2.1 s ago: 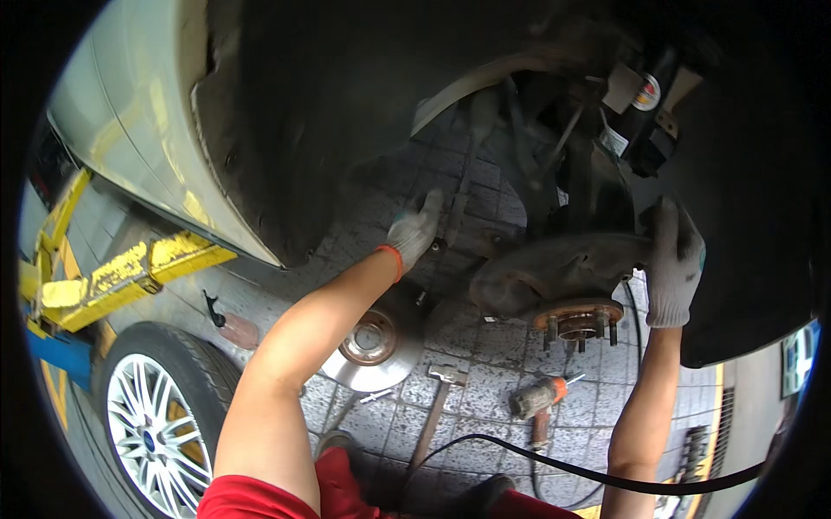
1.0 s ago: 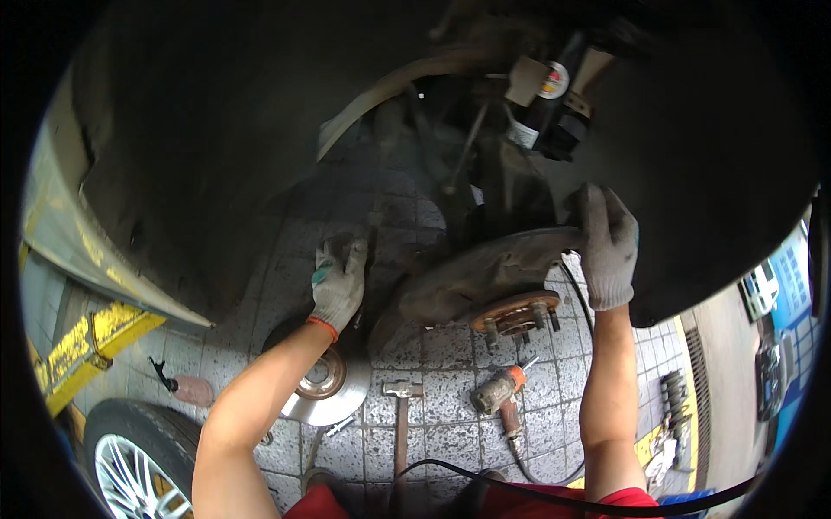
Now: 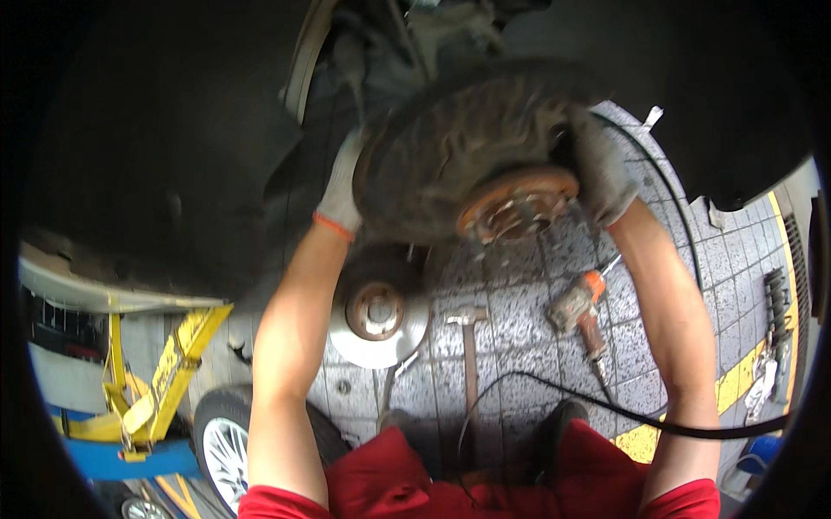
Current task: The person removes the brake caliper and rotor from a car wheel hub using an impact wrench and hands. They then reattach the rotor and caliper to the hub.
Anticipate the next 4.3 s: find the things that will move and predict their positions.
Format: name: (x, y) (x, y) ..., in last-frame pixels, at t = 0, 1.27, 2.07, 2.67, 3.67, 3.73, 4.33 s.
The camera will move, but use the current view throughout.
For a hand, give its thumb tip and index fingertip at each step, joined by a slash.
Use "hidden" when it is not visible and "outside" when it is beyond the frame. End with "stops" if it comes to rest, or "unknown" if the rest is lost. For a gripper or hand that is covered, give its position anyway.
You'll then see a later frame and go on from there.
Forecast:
wheel hub and knuckle with dust shield: (487, 162) (534, 166) (549, 164) (552, 163) (545, 157) (545, 157) (552, 163)
steering tie rod: (357, 101) (357, 101) (397, 137) (402, 121) (378, 127) (382, 124) (364, 127)
left hand: (391, 135)/(409, 118) (379, 230)/(377, 239) (439, 182)/(450, 172) (441, 165)/(458, 162) (410, 169)/(419, 150) (417, 172)/(421, 147) (386, 154)/(408, 160)
right hand: (551, 143)/(545, 115) (603, 112)/(568, 104) (611, 112)/(575, 99) (619, 115)/(584, 103) (614, 104)/(568, 100) (616, 106)/(569, 102) (617, 111)/(585, 96)

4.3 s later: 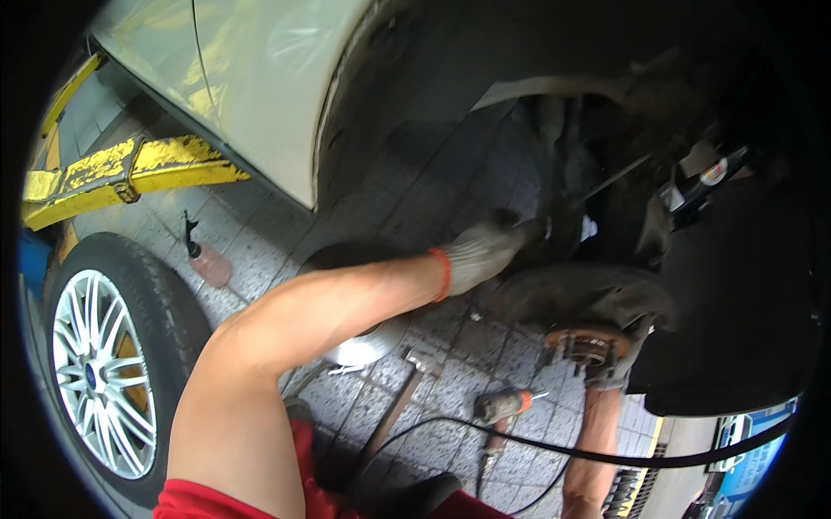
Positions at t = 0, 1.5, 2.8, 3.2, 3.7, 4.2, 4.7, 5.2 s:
wheel hub and knuckle with dust shield: (587, 315) (588, 297) (583, 308) stops
steering tie rod: (545, 195) hidden hidden (545, 193) (545, 176) stops
left hand: (539, 227)/(518, 231) (245, 149)/(233, 140) (611, 276)/(645, 215) (534, 210)/(497, 229) (541, 224)/(524, 245) (536, 229)/(528, 244) (527, 215)/(512, 239) (508, 207)/(511, 229)
right hand: (644, 320)/(633, 294) (599, 362)/(618, 342) (645, 270)/(656, 243) (594, 232)/(589, 210) (550, 248)/(550, 229) (549, 240)/(562, 239) (544, 226)/(555, 222) (665, 271)/(673, 251)

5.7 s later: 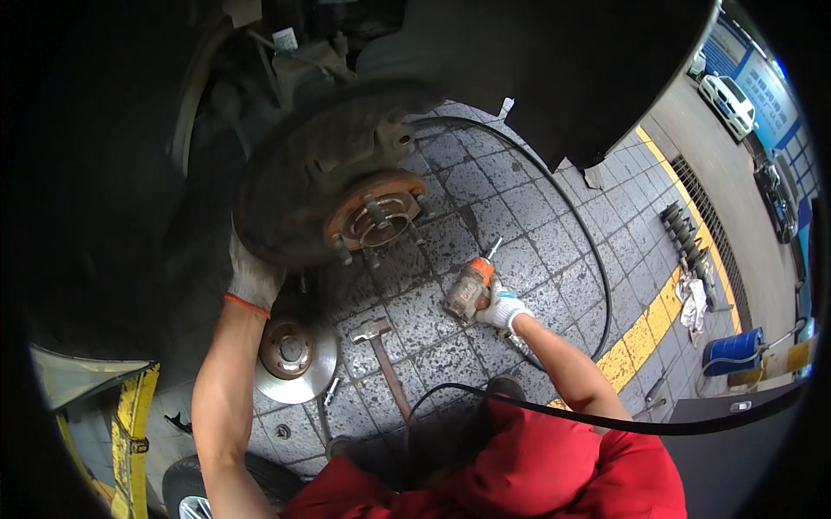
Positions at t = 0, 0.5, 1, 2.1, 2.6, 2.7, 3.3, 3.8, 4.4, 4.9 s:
orange and grey impact wrench: (470, 289) (506, 246) (571, 75) (142, 135) (133, 163) (144, 144) (149, 147) (147, 160) (168, 142) (169, 133)
slim chrome deep socket: (495, 248) (538, 175) outside (191, 212) (185, 234) (196, 221) (197, 216) (196, 225) (214, 212) (213, 206)
left hand: (251, 214)/(272, 193) (262, 199)/(297, 181) (300, 176)/(325, 180) (301, 161)/(332, 164) (300, 164)/(328, 168) (283, 166)/(318, 167) (320, 186)/(330, 186) (314, 177)/(331, 183) (310, 176)/(327, 187) (303, 178)/(310, 192)
right hand: (473, 312)/(490, 284) (506, 273)/(529, 235) (512, 176)/(504, 126) (203, 121)/(240, 121) (178, 155)/(231, 141) (191, 135)/(243, 127) (201, 114)/(236, 108) (203, 137)/(236, 131) (226, 124)/(265, 123) (231, 115)/(260, 119)

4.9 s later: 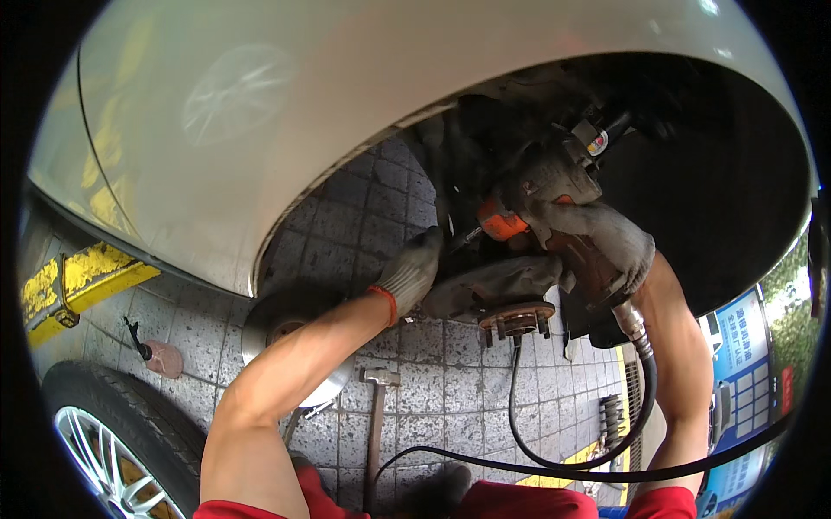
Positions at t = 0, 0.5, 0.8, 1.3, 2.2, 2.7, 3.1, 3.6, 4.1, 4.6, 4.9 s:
orange and grey impact wrench: (541, 191) (622, 206) (609, 351) (494, 428) (485, 414) stops
slim chrome deep socket: (466, 237) (530, 216) (520, 363) (479, 421) (424, 485) stops
steel axle nut: hidden hidden hidden hidden (218, 414) (281, 403) (489, 334) stops
left hand: (443, 239)/(421, 246) (522, 235)/(509, 214) (542, 384)/(528, 350) (411, 442)/(411, 432) (219, 447)/(201, 431) (297, 398)/(284, 383) (472, 344)/(493, 327) (471, 340)/(494, 332) (473, 338)/(493, 327) stops
right hand: (543, 211)/(528, 216) (632, 245)/(607, 254) (607, 389)/(595, 374) (498, 441)/(509, 406) (468, 402)/(469, 390) (456, 411)/(457, 401) (457, 412)/(456, 404) (459, 421)/(457, 413) (454, 423)/(453, 415) (448, 425)/(446, 418) (444, 425)/(443, 419)

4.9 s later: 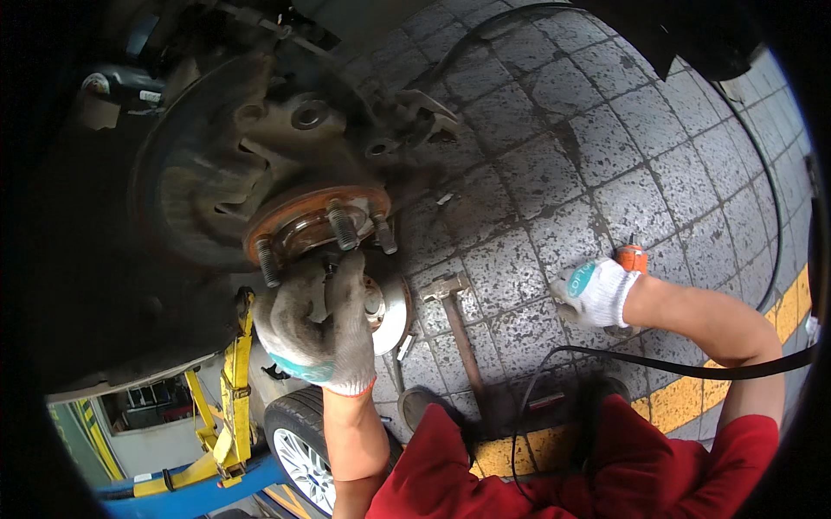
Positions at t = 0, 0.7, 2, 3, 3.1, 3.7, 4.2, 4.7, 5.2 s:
steel axle nut: (330, 265) (337, 264) (339, 254) (337, 254) (337, 255) (338, 251) (333, 258) (333, 254) (330, 248)
left hand: (346, 271)/(307, 271) (369, 267)/(324, 276) (357, 276)/(338, 267) (352, 281)/(338, 258) (355, 280)/(339, 260) (363, 274)/(346, 259) (357, 280)/(354, 267) (357, 263)/(324, 258) (352, 265)/(331, 275)

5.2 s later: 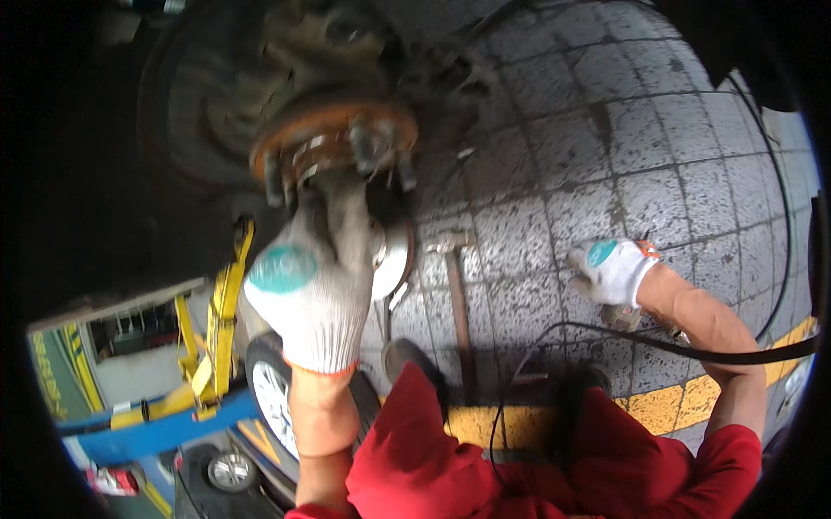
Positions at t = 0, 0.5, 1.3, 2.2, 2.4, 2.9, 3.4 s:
orange and grey impact wrench: (625, 309) (625, 309) (643, 283) (625, 282) (635, 288) (624, 282) (624, 279)
left hand: (354, 201)/(329, 210) (330, 300)/(315, 288) (396, 318)/(385, 304) (490, 448)/(499, 446) (509, 467)/(516, 467) (529, 478)/(542, 472) (547, 462)/(557, 460)
right hand: (577, 284)/(580, 267) (577, 254)/(579, 235) (660, 306)/(668, 260) (639, 287)/(654, 256) (645, 308)/(658, 277) (640, 297)/(647, 264) (637, 298)/(646, 267)

